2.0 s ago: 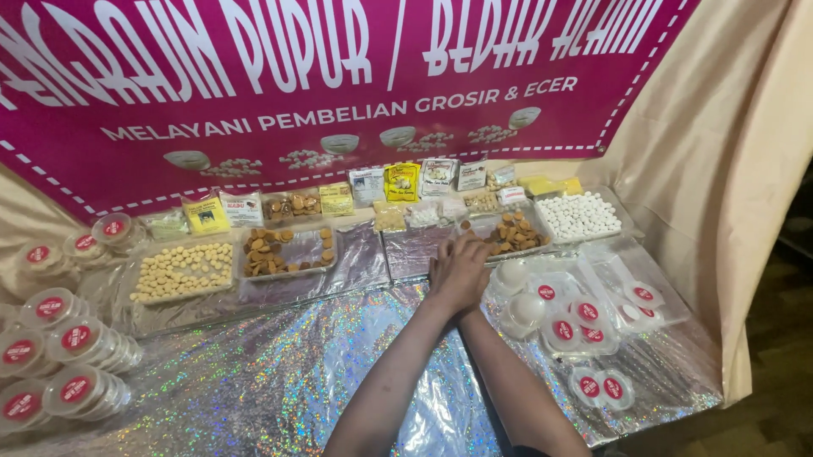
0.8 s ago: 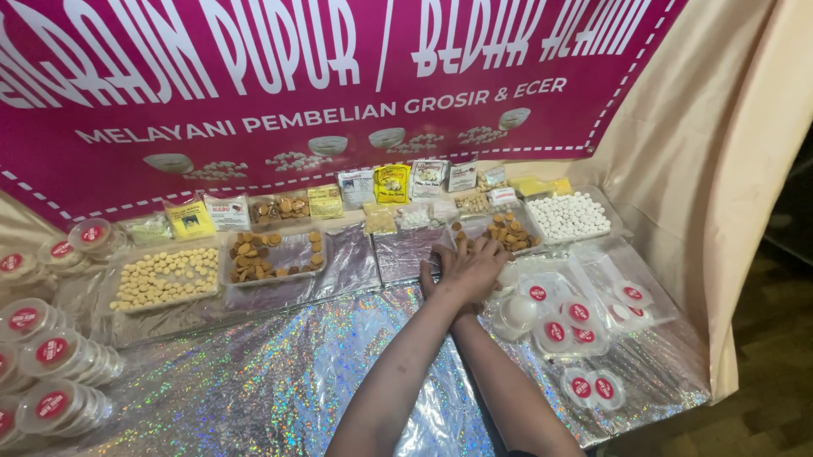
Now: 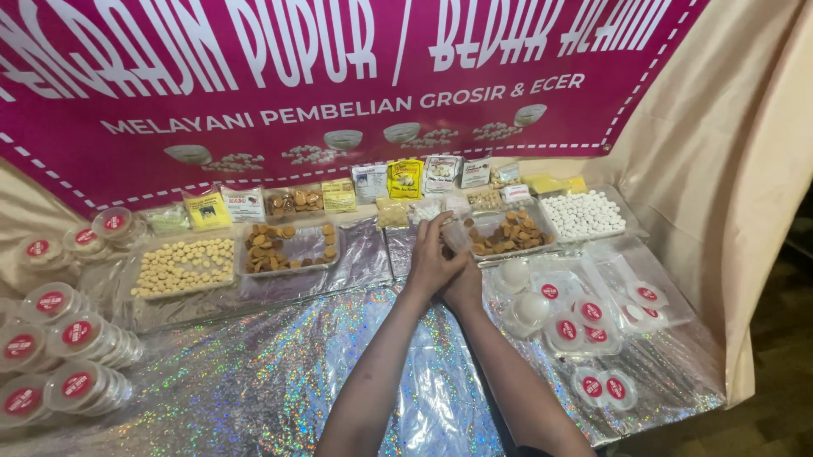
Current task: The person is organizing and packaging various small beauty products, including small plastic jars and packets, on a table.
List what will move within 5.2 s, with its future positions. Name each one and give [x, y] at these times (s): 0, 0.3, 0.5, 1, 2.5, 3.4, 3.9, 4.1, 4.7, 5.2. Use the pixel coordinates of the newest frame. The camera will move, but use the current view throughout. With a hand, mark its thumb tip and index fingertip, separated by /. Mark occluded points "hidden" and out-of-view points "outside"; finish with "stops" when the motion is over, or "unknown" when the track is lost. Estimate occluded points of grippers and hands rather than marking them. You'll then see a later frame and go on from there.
small clear plastic cup: [455, 236] [424, 237] [402, 247] [378, 260] [365, 267] stops
left hand: [467, 259]/[452, 214] [437, 250]/[420, 216] [416, 260]/[396, 234] [390, 274]/[366, 251] [313, 241]/[302, 226] [310, 238]/[302, 226] [364, 254]/[362, 243] [369, 260]/[365, 252] stops
right hand: [439, 264]/[448, 249] [439, 259]/[447, 243] [436, 259]/[447, 244] [414, 260]/[427, 242] [356, 280]/[376, 250] stops

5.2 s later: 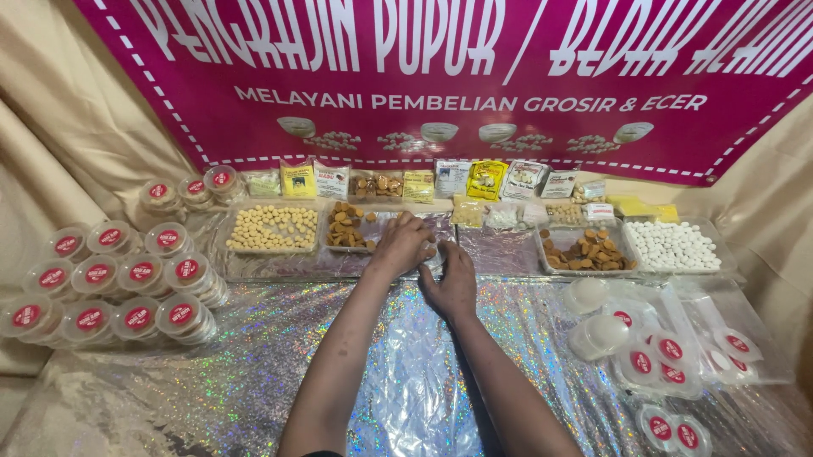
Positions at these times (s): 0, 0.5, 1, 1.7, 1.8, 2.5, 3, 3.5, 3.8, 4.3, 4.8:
left hand: [432, 256]/[430, 245] [420, 245]/[423, 234] [409, 236]/[410, 222] [371, 219]/[368, 209] stops

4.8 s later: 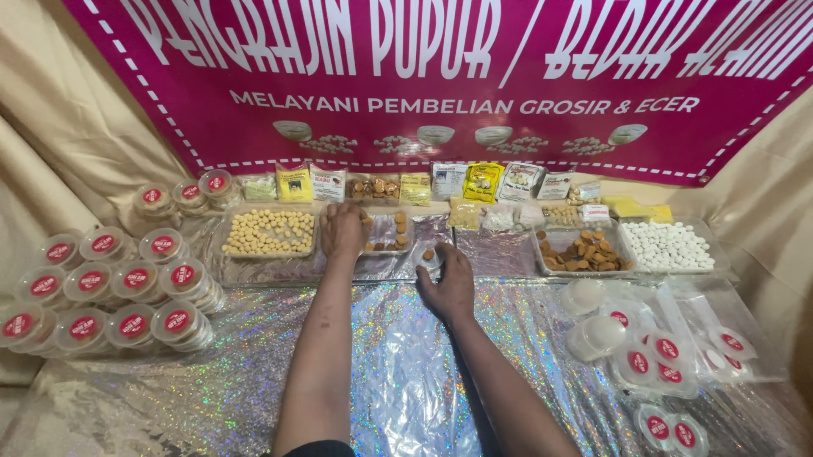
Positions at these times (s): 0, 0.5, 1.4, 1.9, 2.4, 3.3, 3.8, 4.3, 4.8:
brown powder tablet: hidden hidden [358, 212] [427, 242] [435, 257] [431, 250] stops
left hand: [370, 225]/[365, 220] [370, 224]/[365, 219] [369, 216]/[365, 208] [424, 249]/[427, 238] [435, 264]/[438, 256] [428, 262]/[432, 257] [360, 210]/[353, 209] [340, 218]/[336, 214] [341, 216]/[338, 212]

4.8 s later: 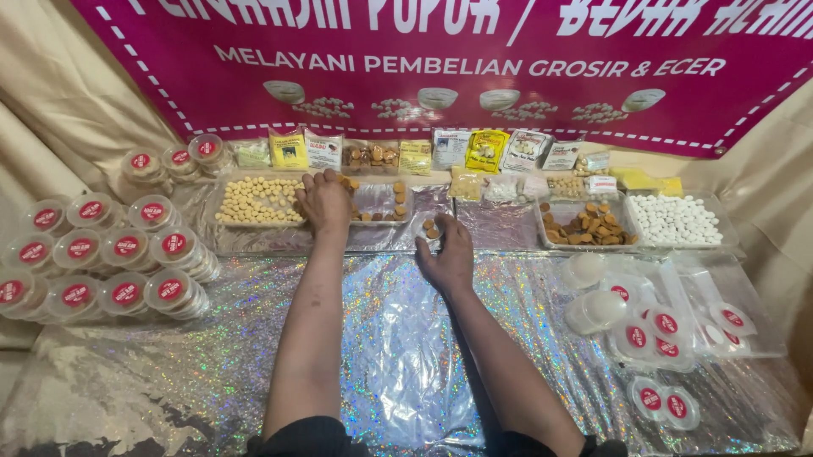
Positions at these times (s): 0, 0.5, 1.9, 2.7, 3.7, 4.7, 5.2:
small clear plastic cup: [429, 230] [429, 230] [432, 233] [432, 231] [429, 230] [465, 231] [490, 227]
left hand: [337, 186]/[333, 182] [336, 186]/[330, 182] [424, 227]/[427, 214] [428, 235]/[425, 222] [405, 209]/[401, 202] [470, 243]/[465, 212] [497, 237]/[483, 209]
right hand: [416, 242]/[438, 218] [417, 243]/[438, 218] [417, 241]/[439, 217] [419, 240]/[438, 216] [417, 242]/[438, 219] [453, 236]/[482, 216] [478, 241]/[512, 215]

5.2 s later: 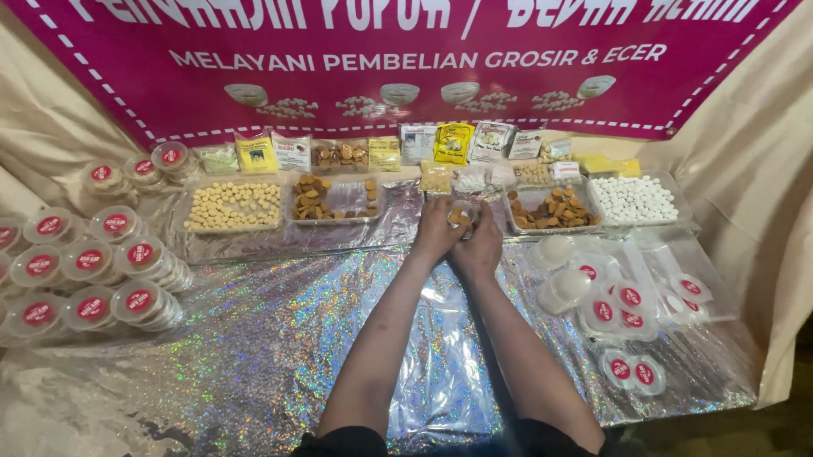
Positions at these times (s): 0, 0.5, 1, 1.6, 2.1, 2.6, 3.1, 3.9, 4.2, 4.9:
small clear plastic cup: [461, 218] [474, 210] [472, 209] [474, 207] [474, 206] [475, 204] [472, 205] stops
clear lid with red label: [587, 273] [587, 273] [587, 273] [587, 273] [588, 268] [590, 263] [594, 211] [479, 199] [471, 200] [469, 201]
left hand: [469, 228]/[454, 201] [483, 223]/[467, 196] [483, 221]/[465, 196] [485, 222]/[468, 195] [484, 221]/[468, 195] [484, 222]/[468, 194] [482, 220]/[468, 193] [455, 198]/[459, 186] [453, 190]/[453, 192] [457, 197]/[457, 195]
right hand: [450, 232]/[481, 205] [475, 226]/[499, 195] [468, 243]/[489, 206] [600, 212]/[605, 203] [590, 265]/[593, 247] [597, 252]/[594, 248] [608, 209]/[609, 200] [487, 190]/[492, 190] [483, 192]/[484, 193] [477, 190]/[479, 190]

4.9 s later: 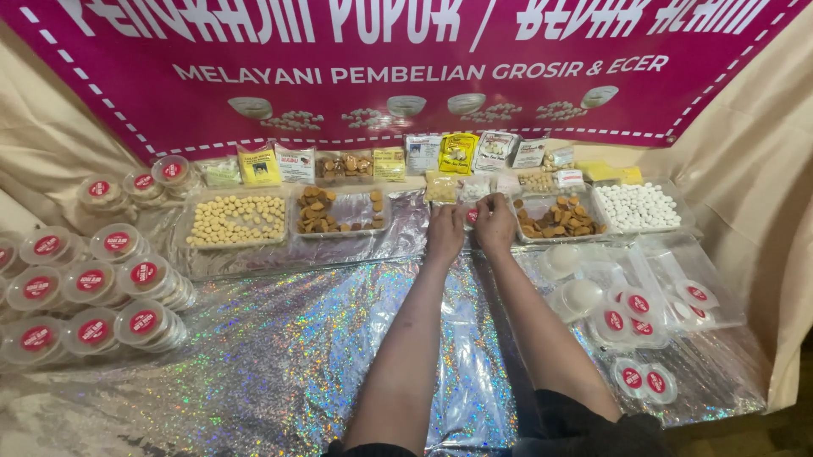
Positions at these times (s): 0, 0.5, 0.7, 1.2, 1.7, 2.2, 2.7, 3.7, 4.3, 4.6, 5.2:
small clear plastic cup: [470, 220] [469, 220] [469, 221] [468, 221] [469, 222] [466, 221] [455, 224] [279, 231] [154, 237] [158, 230] [145, 282]
clear lid with red label: [473, 216] [470, 216] [470, 217] [470, 217] [471, 217] [466, 216] [453, 220] [263, 228] [218, 246] [194, 256] [143, 276]
left hand: [460, 210]/[459, 208] [460, 211]/[458, 210] [460, 211]/[458, 211] [458, 208]/[456, 214] [459, 207]/[455, 214] [458, 205]/[457, 207] [446, 207]/[446, 210] [221, 207]/[215, 204] [136, 220]/[129, 213] [143, 218]/[135, 210] [328, 198]/[327, 189]
right hand: [479, 204]/[482, 204] [478, 203]/[480, 205] [479, 204]/[481, 205] [478, 204]/[480, 204] [479, 206]/[480, 206] [475, 193]/[477, 201] [447, 196]/[451, 216] [280, 219]/[281, 214] [202, 270]/[216, 260] [215, 253]/[227, 245] [368, 187]/[372, 190]

